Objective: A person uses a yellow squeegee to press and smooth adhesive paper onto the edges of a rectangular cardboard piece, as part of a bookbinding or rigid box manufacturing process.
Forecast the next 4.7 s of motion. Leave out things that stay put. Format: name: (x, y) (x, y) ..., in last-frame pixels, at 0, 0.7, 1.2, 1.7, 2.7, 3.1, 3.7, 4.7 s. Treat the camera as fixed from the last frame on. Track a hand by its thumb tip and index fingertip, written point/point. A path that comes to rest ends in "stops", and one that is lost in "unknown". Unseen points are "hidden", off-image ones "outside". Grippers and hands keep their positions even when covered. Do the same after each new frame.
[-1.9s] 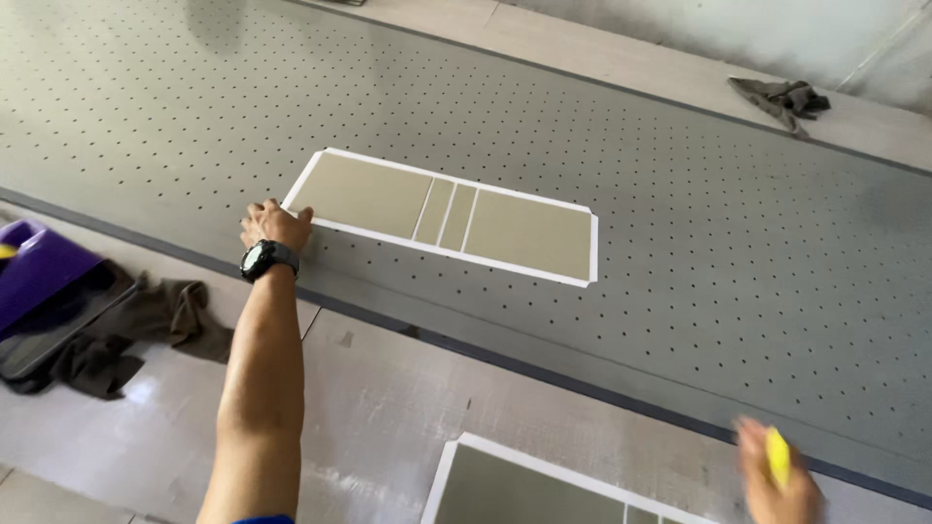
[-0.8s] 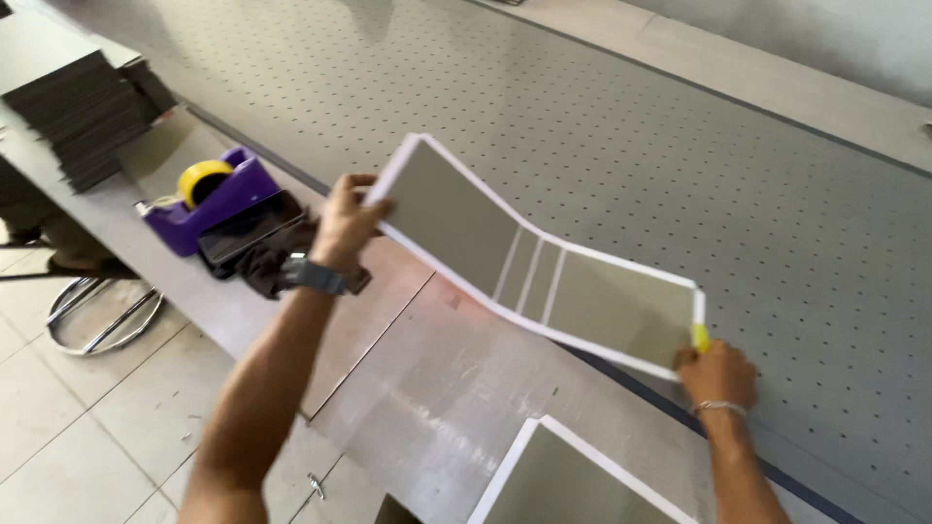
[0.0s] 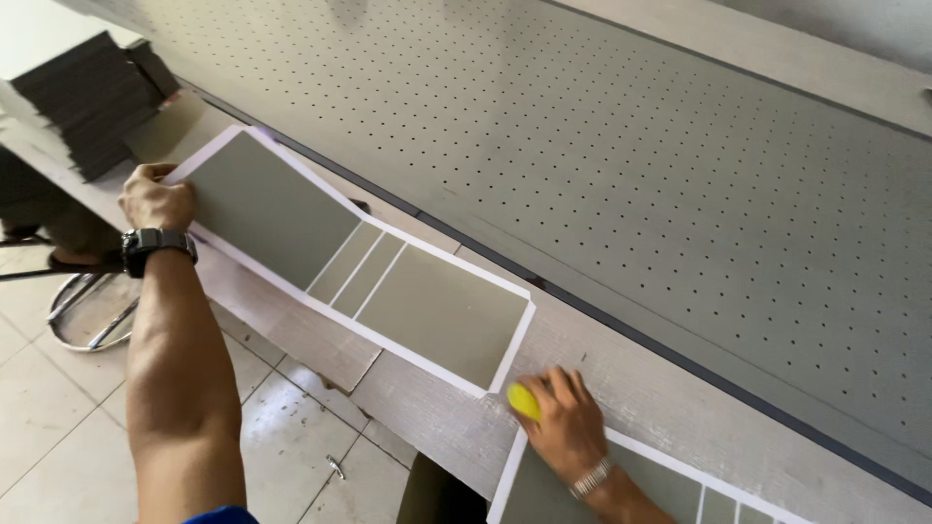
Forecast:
yellow squeegee: (524, 400) (497, 373) (826, 457) (777, 379) (780, 382) (831, 366) (718, 330) (758, 329)
grey cardboard with red cover paper: (357, 271) (336, 279) stops
grey cardboard with red cover paper: (663, 492) (560, 372) (551, 380) (553, 369) (569, 367) (563, 370) (559, 353) (568, 363)
left hand: (180, 201)/(172, 175) (308, 235)/(305, 203) (687, 378)/(705, 359) (725, 369)/(734, 358) (754, 352)/(775, 357) (720, 353)/(724, 317) (692, 358)/(672, 328) (670, 382)/(669, 331)
right hand: (510, 422)/(521, 392) (494, 381)/(492, 353) (811, 451)/(819, 458) (758, 378)/(767, 389) (782, 399)/(773, 384) (820, 373)/(821, 368) (726, 354)/(707, 339) (754, 344)/(742, 332)

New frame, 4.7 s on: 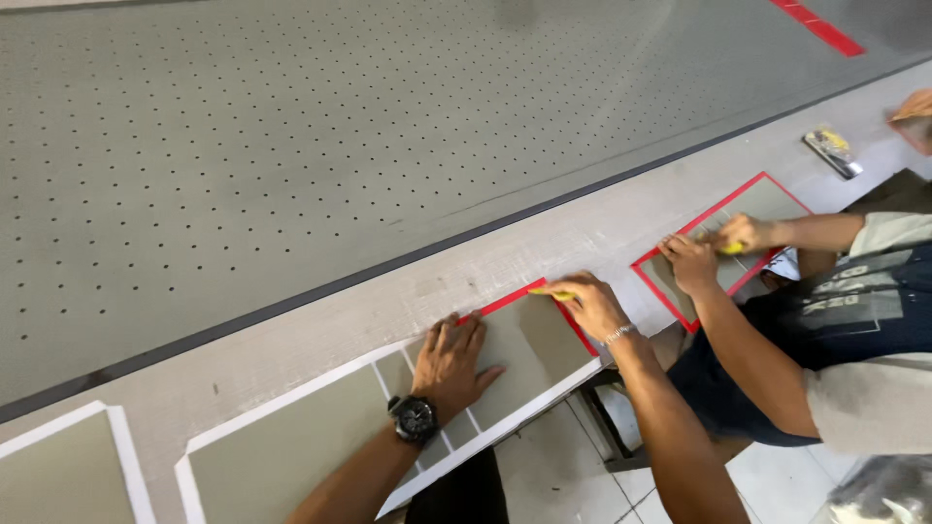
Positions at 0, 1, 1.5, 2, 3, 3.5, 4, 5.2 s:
yellow squeegee: (555, 294) (499, 339) (447, 333) (414, 328) (398, 352) (334, 430) (411, 339) (569, 263)
grey cardboard with red cover paper: (411, 409) (431, 399) (425, 405) (435, 391) (425, 404) (396, 412) (401, 402) (427, 389)
left hand: (505, 380)/(485, 332) (475, 359)/(448, 329) (469, 400)/(442, 348) (426, 398)/(385, 362) (353, 444)/(309, 394) (301, 475)/(261, 439) (297, 478)/(265, 436) (480, 388)/(426, 325)
right hand: (557, 308)/(544, 303) (507, 349)/(489, 349) (463, 341)/(450, 331) (439, 340)/(409, 339) (401, 363)/(384, 357) (361, 427)/(313, 434) (424, 351)/(412, 344) (569, 264)/(584, 277)

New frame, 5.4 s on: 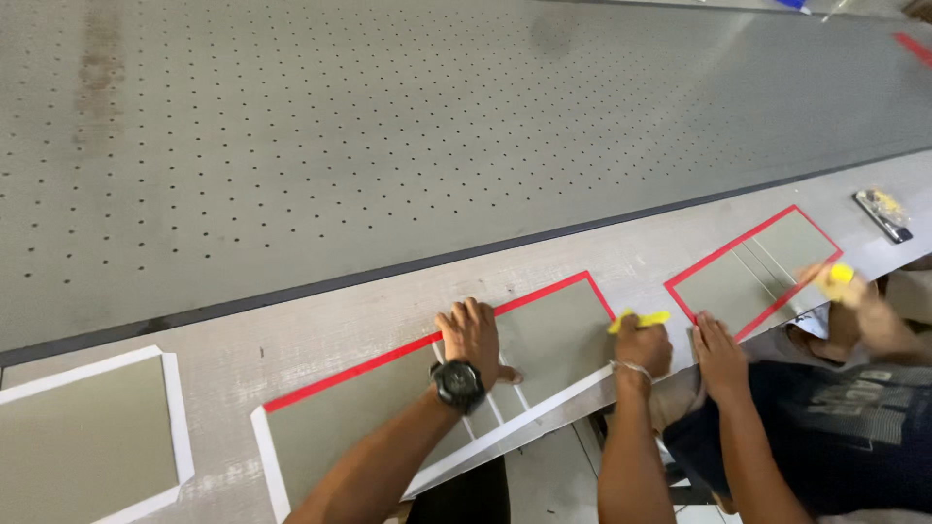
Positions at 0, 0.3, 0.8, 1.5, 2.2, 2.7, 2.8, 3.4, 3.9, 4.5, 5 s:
yellow squeegee: (641, 320) (687, 336) (600, 401) (630, 381) (610, 368) (568, 364) (559, 381) (577, 353) (626, 320) (537, 344) (565, 322)
grey cardboard with red cover paper: (459, 390) (461, 345) (395, 411) (427, 420) (426, 433) (432, 431) (430, 428) (409, 436) (415, 444) (401, 454) (408, 457)
left hand: (516, 390)/(481, 319) (460, 275)/(447, 278) outside (533, 392)/(545, 365) (561, 370)/(578, 342) (568, 342)/(576, 341) (565, 339)/(573, 340) (548, 327)/(547, 329) (509, 362)/(483, 318) (504, 417)/(472, 379) (502, 443)/(476, 380)
right hand: (637, 321)/(647, 334) (673, 341)/(677, 349) (588, 416)/(590, 416) (626, 390)/(633, 389) (606, 377)/(617, 382) (576, 388)/(566, 370) (567, 403)/(555, 385) (576, 368)/(569, 358) (619, 334)/(621, 328) (549, 358)/(530, 350) (574, 338)/(563, 330)

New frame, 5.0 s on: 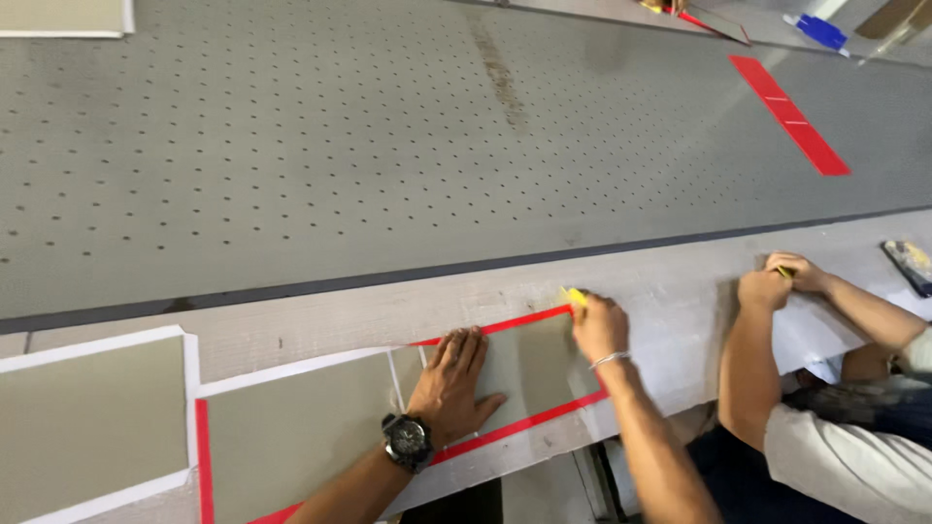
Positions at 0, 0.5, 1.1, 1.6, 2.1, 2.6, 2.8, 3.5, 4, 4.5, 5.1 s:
yellow squeegee: (577, 300) (523, 345) (475, 363) (497, 354) (414, 351) (399, 355) (406, 382) (350, 353) (457, 328) (752, 307) (732, 295)
grey cardboard with red cover paper: (418, 405) (431, 405) (431, 393) (435, 399) (427, 392) (456, 380) (453, 380) (467, 376) (548, 361) (639, 342) (645, 340)
left hand: (507, 404)/(487, 343) (467, 398)/(441, 335) (443, 396)/(416, 348) (431, 404)/(415, 368) (398, 387)/(408, 359) (387, 402)/(358, 359) (384, 404)/(348, 364) (327, 398)/(316, 364) (434, 365)/(417, 335) (537, 347)/(508, 317) (542, 359)/(512, 331)
right hand: (584, 315)/(574, 307) (523, 352)/(511, 342) (485, 383)/(463, 368) (510, 360)/(499, 354) (437, 370)/(418, 355) (418, 364)/(393, 360) (429, 390)/(393, 384) (377, 361)/(344, 355) (470, 338)/(467, 319) (754, 310)/(763, 321) (745, 307)/(733, 302)

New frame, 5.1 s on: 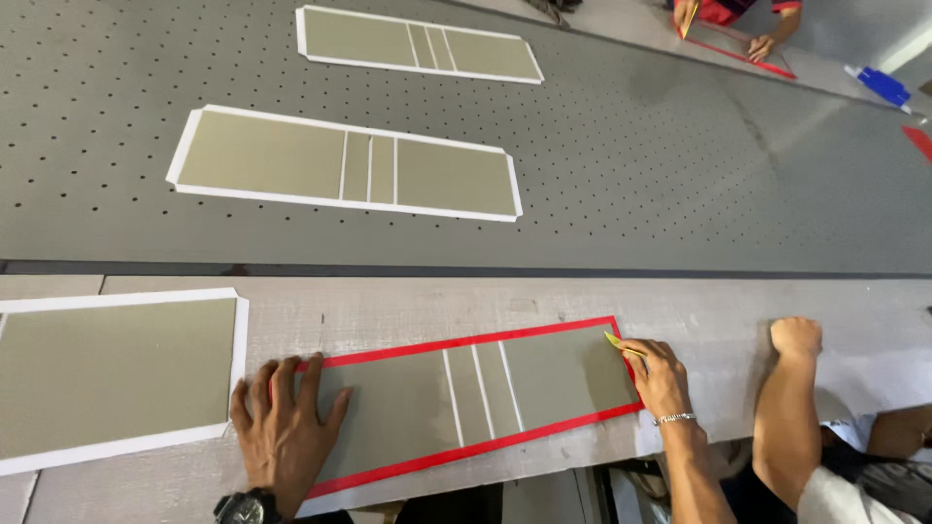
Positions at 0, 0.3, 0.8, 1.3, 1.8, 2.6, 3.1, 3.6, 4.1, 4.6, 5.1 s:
yellow squeegee: (622, 345) (637, 405) (640, 312) (376, 261) outside (425, 366) (326, 433) (252, 355) (224, 331) (219, 398) (157, 287)
grey cardboard with red cover paper: (87, 378) (87, 378) (87, 378) outside outside outside outside outside outside outside outside
grey cardboard with red cover paper: (469, 396) (465, 406) (458, 390) (227, 250) outside outside stops
left hand: (348, 401)/(317, 365) (350, 397)/(322, 363) (241, 393)/(256, 367) (74, 403)/outside (233, 419)/(190, 364) (252, 358)/(256, 335) (270, 343)/(305, 322) (232, 329)/(246, 337) (183, 312)/(206, 314) (134, 323)/(138, 334) outside
right hand: (632, 361)/(622, 353) (640, 410)/(642, 402) (641, 319)/(644, 311) unknown

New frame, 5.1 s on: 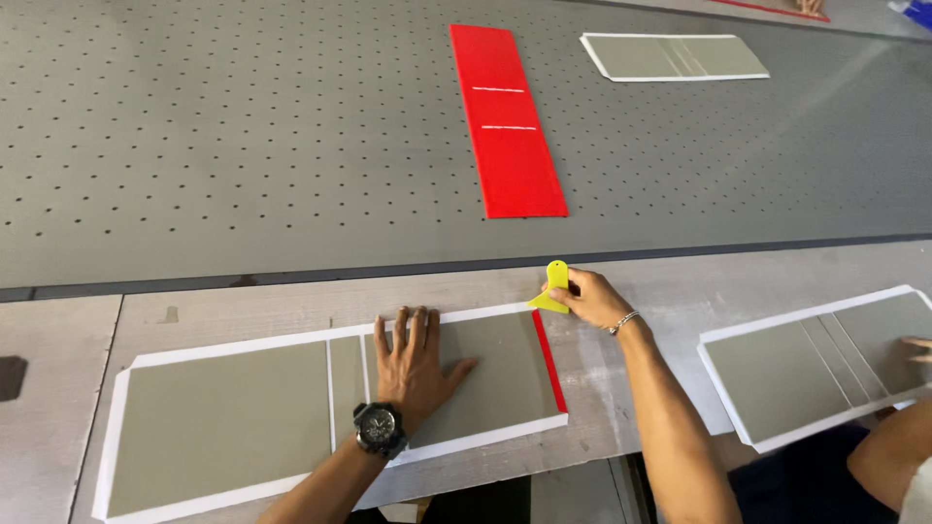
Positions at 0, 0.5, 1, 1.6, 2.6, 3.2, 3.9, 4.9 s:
yellow squeegee: (553, 288) (532, 288) (502, 333) (494, 355) (487, 296) (476, 331) (449, 321) (372, 340)
grey cardboard with red cover paper: (357, 397) (336, 400) (331, 401) (349, 395) (363, 391) (416, 388) (414, 388) (399, 390)
left hand: (474, 370)/(435, 320) (461, 375)/(426, 332) (453, 373)/(427, 346) (449, 392)/(436, 341) (384, 372)/(368, 329) (420, 380)/(412, 340) (396, 373)/(398, 356) (325, 404)/(315, 363)
right hand: (550, 302)/(552, 294) (529, 299)/(534, 291) (517, 354)/(498, 343) (521, 365)/(489, 353) (486, 310)/(477, 303) (487, 343)/(467, 333) (471, 335)/(463, 331) (390, 354)/(362, 347)

